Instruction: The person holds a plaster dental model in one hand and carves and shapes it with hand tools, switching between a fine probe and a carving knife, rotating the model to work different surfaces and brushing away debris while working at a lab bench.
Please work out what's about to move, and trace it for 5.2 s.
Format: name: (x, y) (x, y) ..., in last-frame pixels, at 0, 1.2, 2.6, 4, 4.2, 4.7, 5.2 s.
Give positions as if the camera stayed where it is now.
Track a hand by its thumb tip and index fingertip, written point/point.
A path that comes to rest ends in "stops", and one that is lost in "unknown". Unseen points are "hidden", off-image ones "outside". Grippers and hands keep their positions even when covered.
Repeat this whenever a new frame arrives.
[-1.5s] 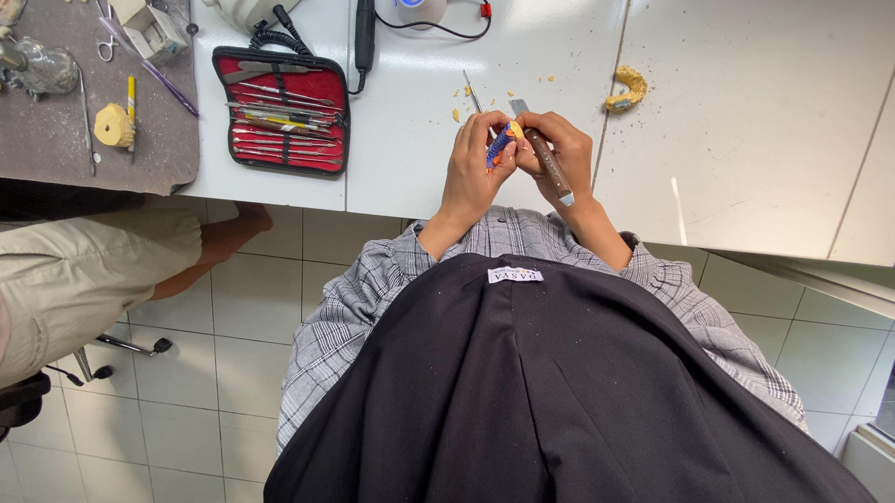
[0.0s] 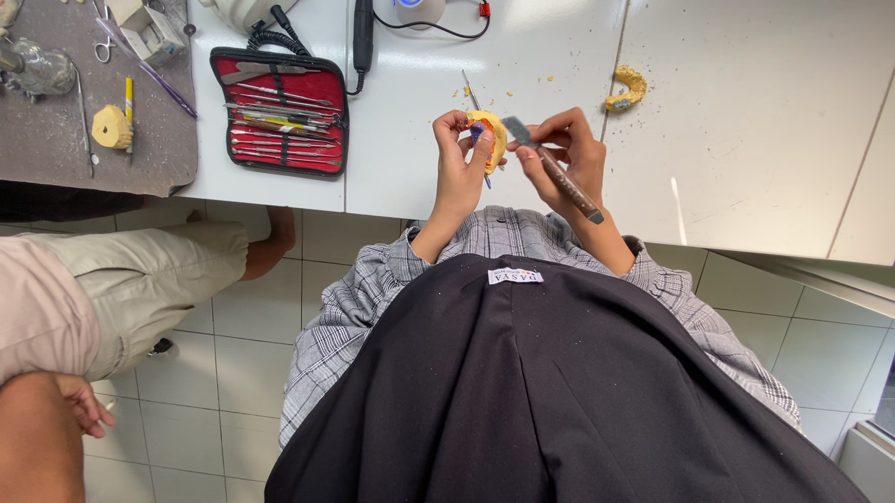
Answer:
wooden-handled plaster knife: (555, 172) (521, 190) (600, 128) (615, 128) (627, 122) (613, 134) (599, 141)
left hand: (485, 133)/(468, 116) (490, 134)/(464, 121) (479, 128)/(498, 115) (495, 127)/(516, 123) (481, 129)/(513, 119) (461, 113)/(487, 93) (466, 120)/(478, 91)
right hand: (522, 145)/(542, 133) (501, 168)/(496, 143) (559, 120)/(560, 109) (565, 118)/(578, 112) (581, 107)/(593, 106) (559, 124)/(577, 115) (542, 134)/(559, 121)

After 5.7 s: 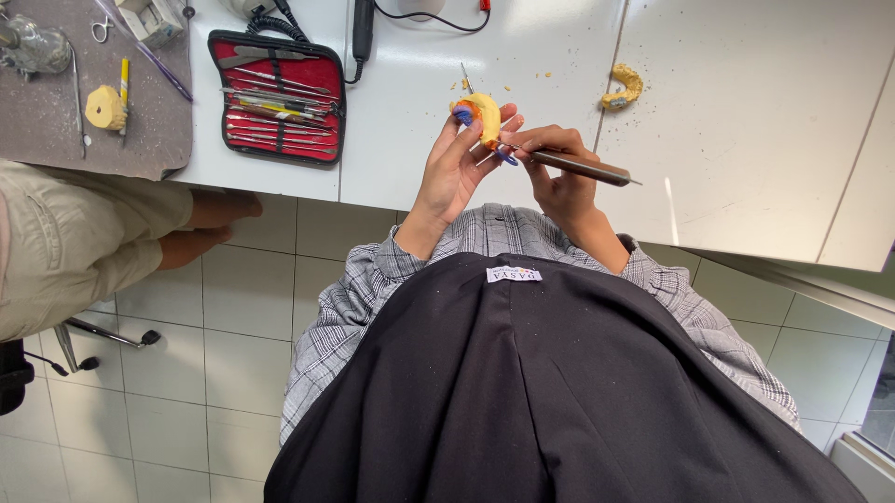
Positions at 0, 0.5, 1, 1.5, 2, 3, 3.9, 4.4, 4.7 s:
wooden-handled plaster knife: (571, 163) (562, 174) (538, 183) (541, 189) (601, 120) (565, 175) (573, 164) (562, 146) (575, 152)
left hand: (470, 122)/(485, 100) (478, 117)/(464, 119) (470, 110)/(461, 121) (478, 112)/(468, 122) (488, 106)/(484, 100) (484, 121)/(449, 113) (477, 119)/(455, 108) (457, 113)/(481, 87) (462, 113)/(473, 94)
right hand: (517, 148)/(531, 143) (514, 150)/(524, 147) (509, 145)/(509, 145) (518, 140)/(517, 138) (558, 99)/(574, 92) (520, 144)/(528, 139) (522, 144)/(528, 138) (516, 137)/(528, 133) (518, 133)/(538, 131)

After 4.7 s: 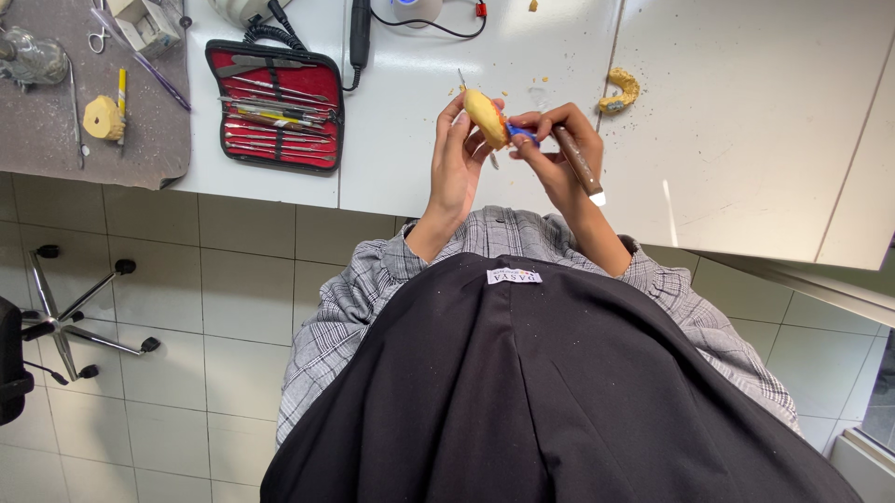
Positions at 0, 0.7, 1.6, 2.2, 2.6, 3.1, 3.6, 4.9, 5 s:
yellow plaster dental model in blue impression tray: (489, 120) (493, 148) (509, 149) (510, 153) (506, 144) (501, 150) (510, 136) (481, 128) (481, 123)
wooden-handled plaster knife: (573, 155) (553, 162) (559, 162) (561, 159) (562, 172) (555, 172) (565, 166) (619, 160) (608, 174)
left hand: (459, 117)/(471, 97) (468, 125)/(484, 123) (514, 152)/(519, 130) (514, 157)/(516, 134) (507, 146)/(502, 109) (496, 148)/(497, 117) (506, 138)/(497, 107) (465, 122)/(473, 103) (470, 126)/(468, 100)
right hand: (516, 136)/(536, 134) (512, 135)/(538, 142) (525, 127)/(523, 131) (524, 128)/(516, 134) (518, 146)/(512, 124) (508, 154)/(505, 130) (525, 133)/(518, 115) (573, 142)/(555, 117) (548, 154)/(539, 138)

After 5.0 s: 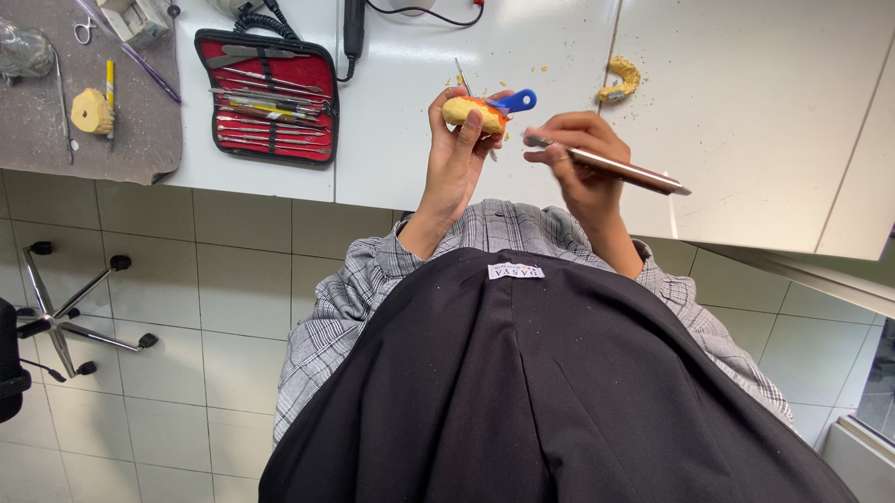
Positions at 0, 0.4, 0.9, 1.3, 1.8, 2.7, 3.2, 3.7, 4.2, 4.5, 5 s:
yellow plaster dental model in blue impression tray: (480, 113) (481, 119) (483, 125) (482, 124) (490, 128) (479, 125) (492, 128) (487, 135) (483, 136) (493, 131) (505, 135)
wooden-handled plaster knife: (610, 165) (595, 166) (603, 162) (591, 171) (612, 162) (566, 190) (611, 163) (595, 182) (576, 192) (612, 144) (590, 128)
left hand: (468, 116)/(466, 89) (503, 139)/(471, 98) (508, 144)/(476, 105) (505, 142)/(473, 107) (507, 148)/(478, 107) (501, 144)/(469, 108) (489, 135)/(480, 112) (509, 149)/(470, 125) (503, 145)/(464, 131) (506, 142)/(476, 122) (522, 157)/(495, 109)
right hand: (548, 144)/(539, 128) (532, 139)/(539, 131) (537, 142)/(544, 134) (530, 144)/(539, 140) (549, 143)/(560, 136) (516, 147)/(524, 140) (548, 138)/(563, 128) (532, 149)/(544, 145) (521, 148)/(531, 143) (550, 124)/(559, 112) (564, 111)/(540, 105)

